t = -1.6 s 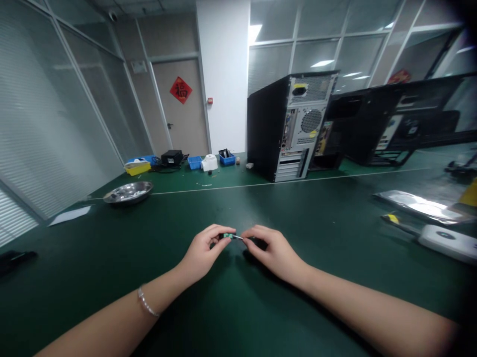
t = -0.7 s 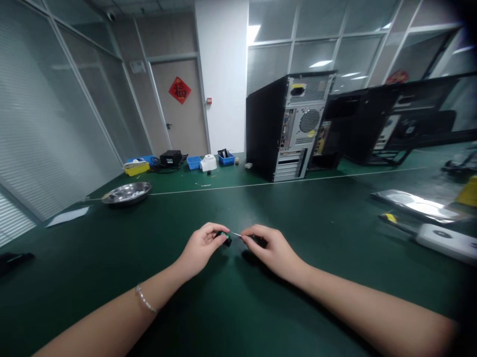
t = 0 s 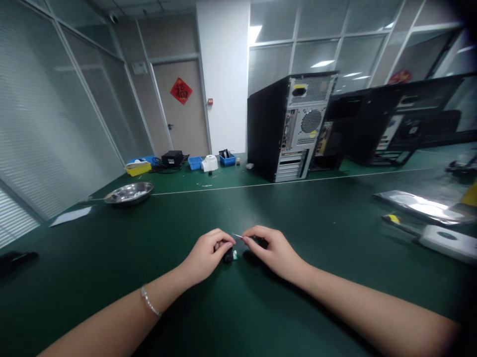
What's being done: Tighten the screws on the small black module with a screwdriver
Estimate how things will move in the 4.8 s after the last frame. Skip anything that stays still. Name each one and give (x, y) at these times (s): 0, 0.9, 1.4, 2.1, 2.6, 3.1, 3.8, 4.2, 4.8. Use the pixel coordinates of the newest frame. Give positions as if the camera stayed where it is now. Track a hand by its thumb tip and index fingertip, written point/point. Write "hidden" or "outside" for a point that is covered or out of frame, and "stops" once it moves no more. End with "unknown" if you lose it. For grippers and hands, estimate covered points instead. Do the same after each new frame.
small black module: (229, 255) (230, 254) (230, 254) (232, 246) (232, 248) (233, 247) (230, 240) (228, 237) (223, 234)
dark-handled screwdriver: (253, 240) (246, 250) (246, 251) (250, 245) (249, 247) (249, 248) (254, 240) stops
small green connector piece: (235, 255) (238, 255) (239, 255) (237, 248) (236, 248) (235, 246) (233, 244) (229, 238) (222, 233)
left hand: (231, 242)/(236, 246) (239, 266)/(238, 245) (240, 266)/(238, 248) (242, 259)/(236, 241) (242, 260)/(235, 243) (242, 255)/(237, 244) (235, 243)/(232, 232) (231, 235)/(227, 230) (229, 236)/(231, 229)
right hand: (245, 239)/(239, 241) (243, 260)/(239, 251) (241, 260)/(239, 253) (240, 251)/(241, 249) (242, 250)/(242, 250) (241, 252)/(241, 252) (242, 242)/(243, 242) (241, 242)/(241, 242) (243, 241)/(231, 232)

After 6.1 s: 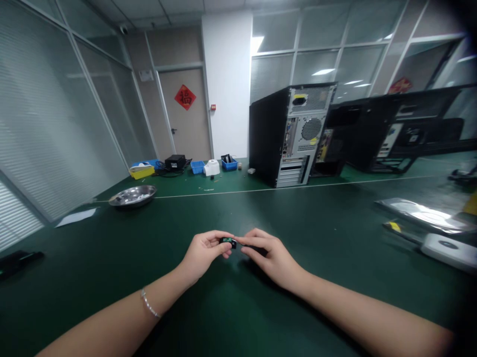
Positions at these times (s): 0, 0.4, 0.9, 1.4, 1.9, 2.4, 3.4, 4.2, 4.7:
small black module: (229, 242) (227, 238) (233, 245) (225, 240) (229, 241) (228, 245) (234, 256) (233, 247) (234, 250)
small green connector piece: (228, 240) (226, 237) (230, 244) (226, 239) (228, 239) hidden hidden hidden (239, 249)
left hand: (234, 245)/(234, 238) (226, 233)/(229, 232) (235, 251)/(235, 234) (232, 242)/(226, 236) (233, 241)/(228, 237) (231, 239)/(231, 241) (240, 263)/(239, 252) (236, 258)/(237, 239) (240, 263)/(240, 244)
right hand: (242, 249)/(231, 238) (242, 249)/(232, 239) (242, 250)/(231, 241) (242, 249)/(231, 239) (243, 248)/(232, 237) (243, 245)/(233, 236) (249, 254)/(237, 238) (246, 245)/(242, 226) (241, 253)/(237, 231)

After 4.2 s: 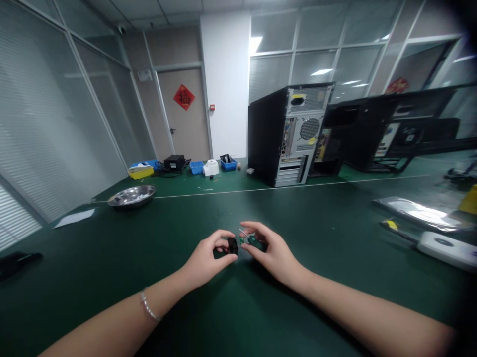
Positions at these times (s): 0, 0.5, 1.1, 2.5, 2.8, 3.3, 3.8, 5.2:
small black module: (233, 246) (233, 249) (235, 247) (225, 239) (227, 237) (225, 237) stops
small green connector piece: hidden (238, 248) (239, 249) hidden hidden (224, 237) stops
left hand: (235, 257)/(236, 238) (240, 262)/(239, 243) (241, 257)/(240, 243) (228, 236)/(234, 239) (226, 234)/(234, 231) (231, 238)/(231, 236) stops
right hand: (245, 244)/(241, 225) (240, 252)/(236, 230) (242, 254)/(235, 235) (243, 249)/(234, 245) (243, 247)/(235, 240) (243, 246)/(232, 235) (244, 247)/(232, 236) (242, 250)/(231, 238)

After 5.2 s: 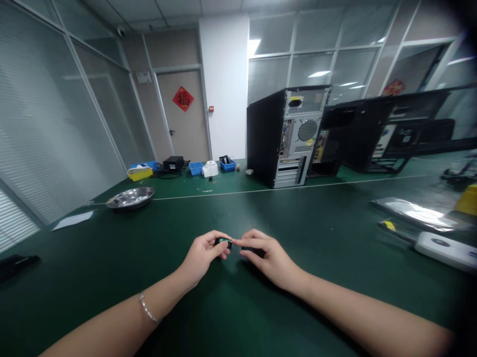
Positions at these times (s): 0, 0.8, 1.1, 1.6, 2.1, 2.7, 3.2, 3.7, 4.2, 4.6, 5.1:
small black module: (224, 242) (229, 235) (228, 237) (224, 239) (223, 238) (224, 238) (225, 240) (231, 257) (229, 257) (228, 252) (226, 244)
small green connector piece: (223, 240) (227, 237) (227, 239) (223, 235) (221, 234) (225, 236) (226, 237) (231, 245) (237, 253) (241, 259) (242, 253)
left hand: (230, 242)/(232, 240) (228, 239)/(231, 229) (232, 245)/(233, 226) (224, 234)/(233, 228) (228, 237)/(225, 228) (229, 241)/(228, 233) (230, 239)/(227, 234) (236, 254)/(241, 259) (241, 260)/(234, 255) (233, 259)/(234, 251) (229, 255)/(231, 237)
right hand: (242, 251)/(230, 240) (241, 250)/(230, 238) (241, 251)/(230, 239) (241, 249)/(231, 236) (241, 250)/(231, 238) (241, 250)/(231, 239) (242, 249)/(232, 236) (243, 246)/(233, 237) (245, 249)/(235, 241) (248, 265)/(239, 253) (245, 248)/(240, 243)

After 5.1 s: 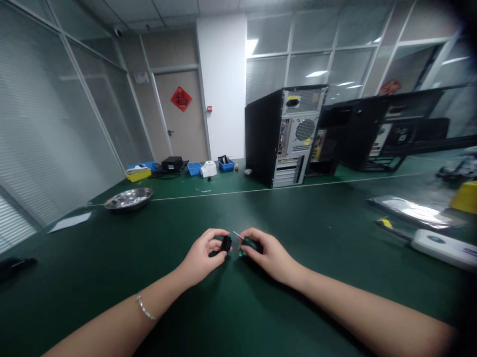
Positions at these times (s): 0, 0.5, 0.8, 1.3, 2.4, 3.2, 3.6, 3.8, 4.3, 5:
small black module: (225, 244) (227, 243) (226, 251) (228, 257) (231, 250) (234, 249) (235, 246) (235, 246) (235, 248) (234, 251)
left hand: (228, 254)/(229, 237) (232, 252)/(230, 235) (226, 236)/(234, 246) (233, 242)/(237, 245) (236, 246)/(236, 238) (243, 256)/(244, 240) (242, 256)/(243, 239) (243, 257)/(243, 239) (243, 259)/(244, 242) (246, 259)/(250, 246)

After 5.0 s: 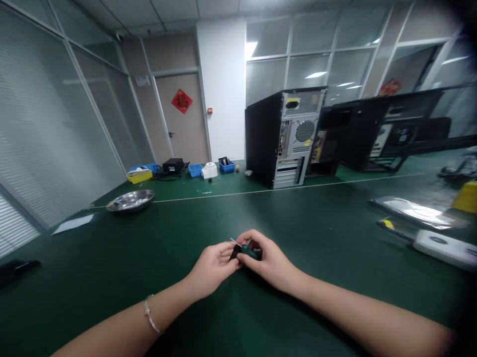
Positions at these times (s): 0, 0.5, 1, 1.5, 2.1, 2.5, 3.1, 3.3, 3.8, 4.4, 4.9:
small black module: (236, 253) (232, 245) (227, 240) (227, 243) (224, 245) (221, 240) (215, 233) (221, 236) (224, 240) (225, 243) (227, 244)
dark-handled screwdriver: (247, 250) (250, 244) (249, 247) (250, 248) (247, 250) (245, 253) (253, 237) (249, 241) (249, 244) (249, 247) (250, 248)
small green connector piece: (236, 250) (232, 248) (227, 239) (226, 242) (224, 246) hidden hidden hidden (223, 239) stops
left hand: (247, 261)/(251, 247) (237, 249)/(238, 242) (226, 240)/(230, 235) (228, 244)/(232, 239) (225, 243)/(230, 240) (225, 239)/(218, 233) (223, 238)/(217, 233) (227, 242)/(225, 232) (228, 243)/(232, 237) (229, 246)/(233, 239) (230, 247)/(234, 239)
right hand: (241, 255)/(238, 245) (241, 244)/(238, 242) (242, 249)/(232, 242) (242, 251)/(231, 242) (238, 252)/(229, 245) (240, 256)/(227, 245) (246, 239)/(237, 230) (245, 243)/(235, 234) (244, 248)/(233, 240) (242, 250)/(233, 245) (242, 251)/(231, 244)

